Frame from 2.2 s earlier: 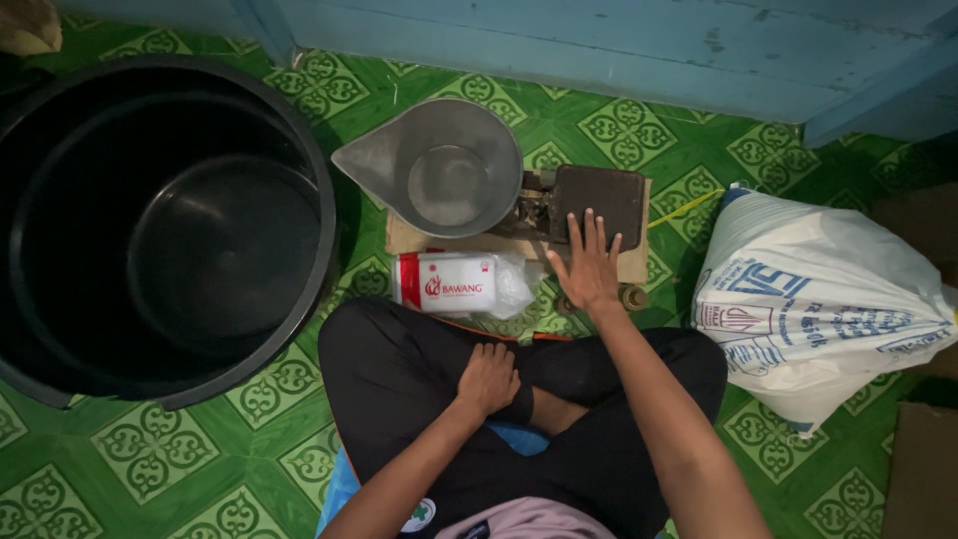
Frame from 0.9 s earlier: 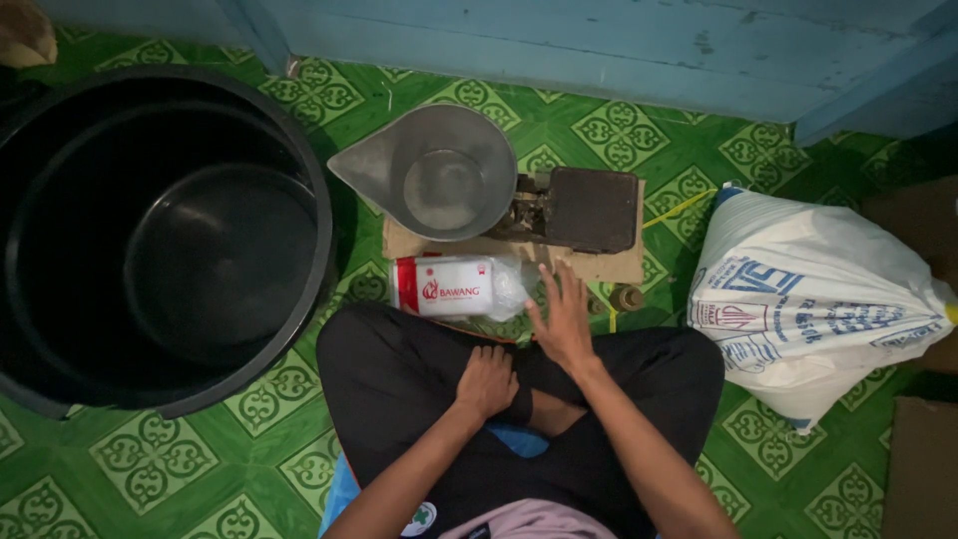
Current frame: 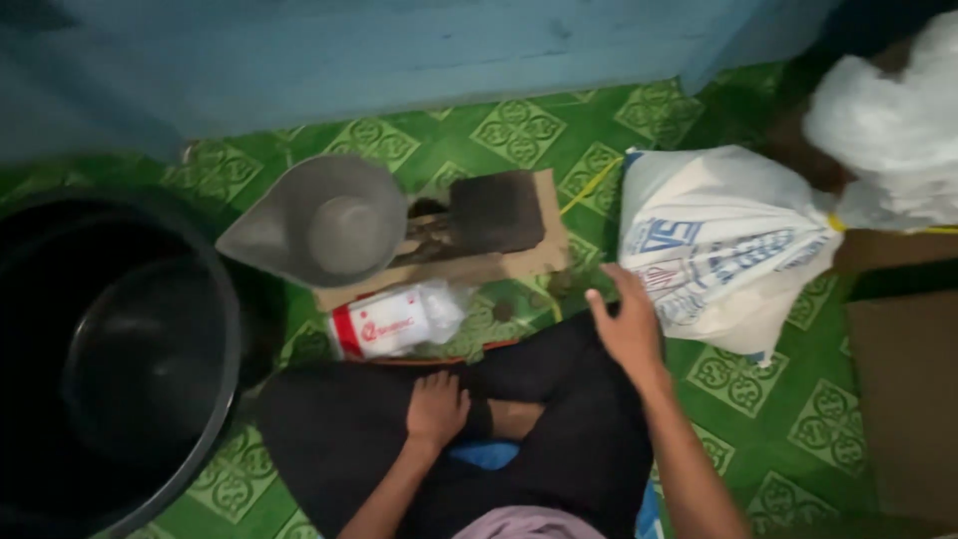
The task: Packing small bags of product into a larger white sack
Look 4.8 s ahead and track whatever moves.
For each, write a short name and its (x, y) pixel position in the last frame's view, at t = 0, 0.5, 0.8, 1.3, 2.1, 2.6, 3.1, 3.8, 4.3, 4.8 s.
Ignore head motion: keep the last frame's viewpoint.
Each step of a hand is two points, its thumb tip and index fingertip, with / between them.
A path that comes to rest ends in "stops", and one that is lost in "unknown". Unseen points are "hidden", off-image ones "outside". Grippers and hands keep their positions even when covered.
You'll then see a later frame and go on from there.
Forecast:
large white printed sack: (756, 240) (753, 223) (745, 211) (663, 215) (665, 229) (671, 230) (678, 226) stops
yellow tie string: (838, 225) (838, 225) (882, 222) (801, 246) (765, 241) (768, 238) (778, 239) (788, 258) (791, 237) (757, 220)
left hand: (466, 391)/(454, 385) (528, 354)/(519, 348) (667, 341)/(664, 338) (882, 243)/(878, 196) (745, 243)/(749, 231) (743, 220)/(741, 224) (753, 240)/(745, 248) (732, 262)/(745, 235) (726, 265)/(747, 243) (725, 257)/(744, 230)
right hand: (592, 292)/(602, 267) (822, 223)/(882, 222) (821, 215)/(845, 205) (748, 261)/(770, 229) (769, 266)/(764, 255) (754, 249)/(751, 253) (779, 254)/(756, 264) (817, 257)/(791, 251) (772, 242)/(782, 241) (796, 236)/(796, 227)

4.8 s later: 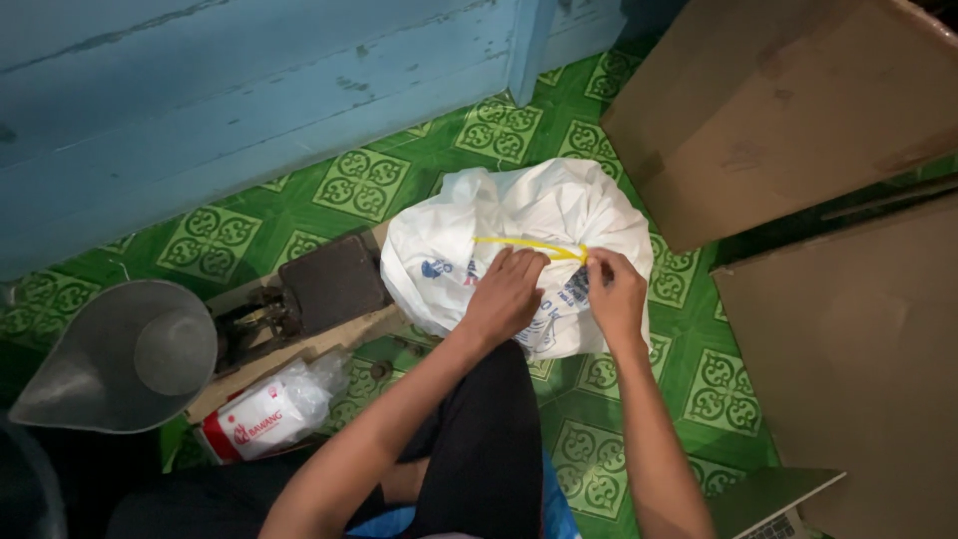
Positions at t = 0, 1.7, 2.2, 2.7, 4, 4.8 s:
yellow tie string: (557, 250) (572, 240) (582, 249) (582, 257) (595, 249) (592, 255)
right hand: (591, 260)/(589, 251) (597, 262)/(597, 262) (593, 264)/(599, 263) (594, 267)/(597, 265) (568, 304)/(566, 292) (585, 300)/(585, 283)

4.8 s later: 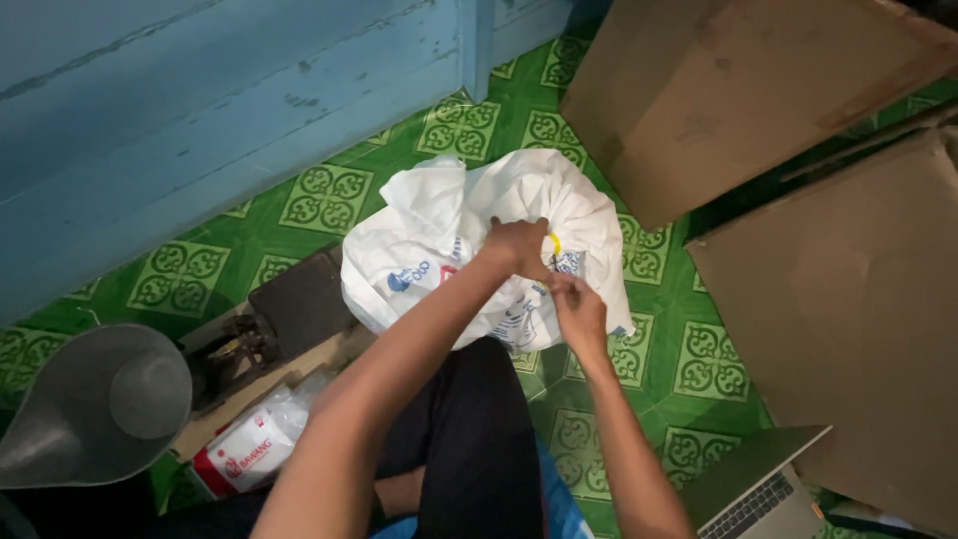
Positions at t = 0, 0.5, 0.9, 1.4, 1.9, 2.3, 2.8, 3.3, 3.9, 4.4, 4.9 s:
large white printed sack: (486, 252) (487, 253) (482, 254) (485, 256) (483, 258) (484, 266) (480, 269) (488, 295) (542, 366) (593, 347) (580, 383)
yellow tie string: (554, 244) (553, 245) (568, 224) (558, 237) (620, 277) (552, 372) (533, 496) stops
left hand: (549, 280)/(540, 235) (549, 269)/(540, 239) (536, 268)/(559, 228) (544, 279)/(547, 233) (535, 277)/(533, 223) (514, 299)/(530, 261) (359, 274)/(307, 265) (509, 392)/(524, 379) (506, 462)/(514, 433) (492, 330)/(493, 323) (438, 247)/(440, 208)
right hand: (556, 290)/(553, 273) (559, 253)/(564, 259) (569, 190)/(562, 191) (566, 243)/(569, 229) (661, 252)/(652, 258) (569, 400)/(562, 395) (545, 359)/(545, 350) (455, 292)/(489, 238) (577, 403)/(637, 352) (642, 401)/(730, 368) (624, 480)/(677, 445)

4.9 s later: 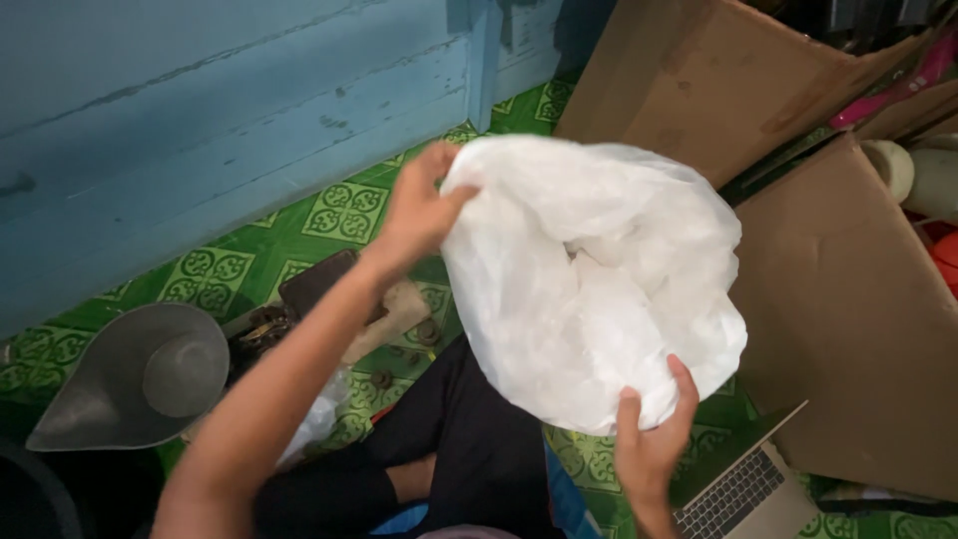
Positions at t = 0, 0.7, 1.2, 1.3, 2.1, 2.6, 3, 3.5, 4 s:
large white printed sack: (591, 284) (609, 259) (588, 227) (577, 204) (569, 166) (565, 262) (542, 244) (557, 262) (574, 236)
left hand: (478, 187)/(477, 162) (486, 203)/(476, 142) (428, 298)/(401, 225) (410, 260)/(399, 202) (327, 72)/(335, 46) (331, 256)/(328, 199) (430, 314)/(410, 256) (428, 370)/(440, 330) (378, 394)/(389, 313)
right hand: (628, 392)/(670, 360) (490, 495)/(556, 404) unknown

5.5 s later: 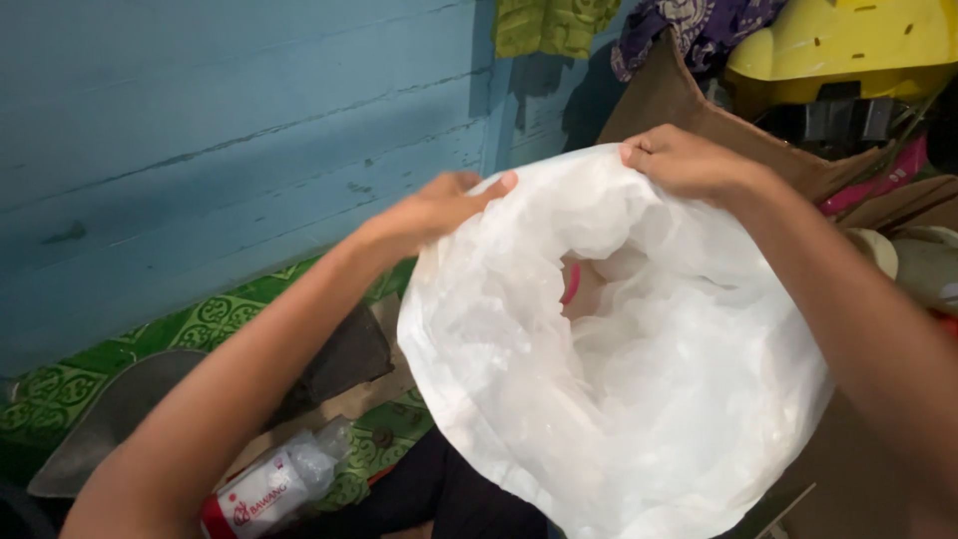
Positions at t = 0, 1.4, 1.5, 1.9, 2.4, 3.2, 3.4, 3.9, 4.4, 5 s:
large white printed sack: (606, 337) (641, 345) (647, 344) (643, 314) (607, 304) (615, 321) (627, 326) (624, 329) (608, 305) (607, 317)
left hand: (519, 175)/(501, 199) (516, 217)/(532, 226) (516, 207)/(516, 215) (561, 263)/(483, 216) (477, 273)/(466, 260) (475, 289)/(485, 278) (494, 315)/(473, 299) (509, 407)/(502, 397) (501, 376)/(503, 345) (488, 356)/(501, 325)
right hand: (616, 156)/(608, 184) (535, 233)/(545, 220) (540, 225)/(555, 223) (551, 207)/(561, 208) (582, 167)/(607, 204) (495, 289)/(504, 274) (493, 283)/(517, 288) (483, 307)/(523, 322) (469, 325)/(467, 273) (552, 448)/(579, 389)

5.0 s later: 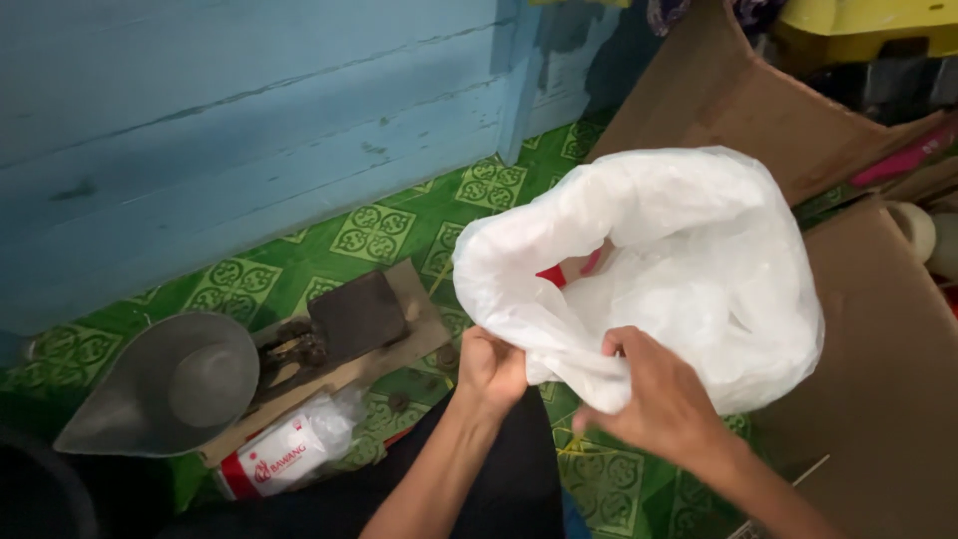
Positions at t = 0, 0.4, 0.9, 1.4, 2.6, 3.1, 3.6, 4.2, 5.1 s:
large white printed sack: (641, 281) (638, 281) (639, 261) (621, 254) (609, 277) (611, 272) (657, 285) (629, 283) (608, 310)
left hand: (513, 319)/(526, 288) (511, 334)/(513, 302) (494, 331)/(495, 284) (484, 374)/(488, 347) (586, 415)/(579, 381) (618, 502)/(642, 474) (582, 213)/(586, 182) (641, 220)/(662, 130) (655, 191)/(616, 203)
right hand: (580, 411)/(608, 354) (563, 399)/(596, 358) (621, 355)/(627, 359) (591, 336)/(588, 353) (699, 303)/(673, 295) (722, 318)/(712, 311) (819, 286)/(774, 276) (783, 282)/(748, 280) (703, 255)/(693, 250)

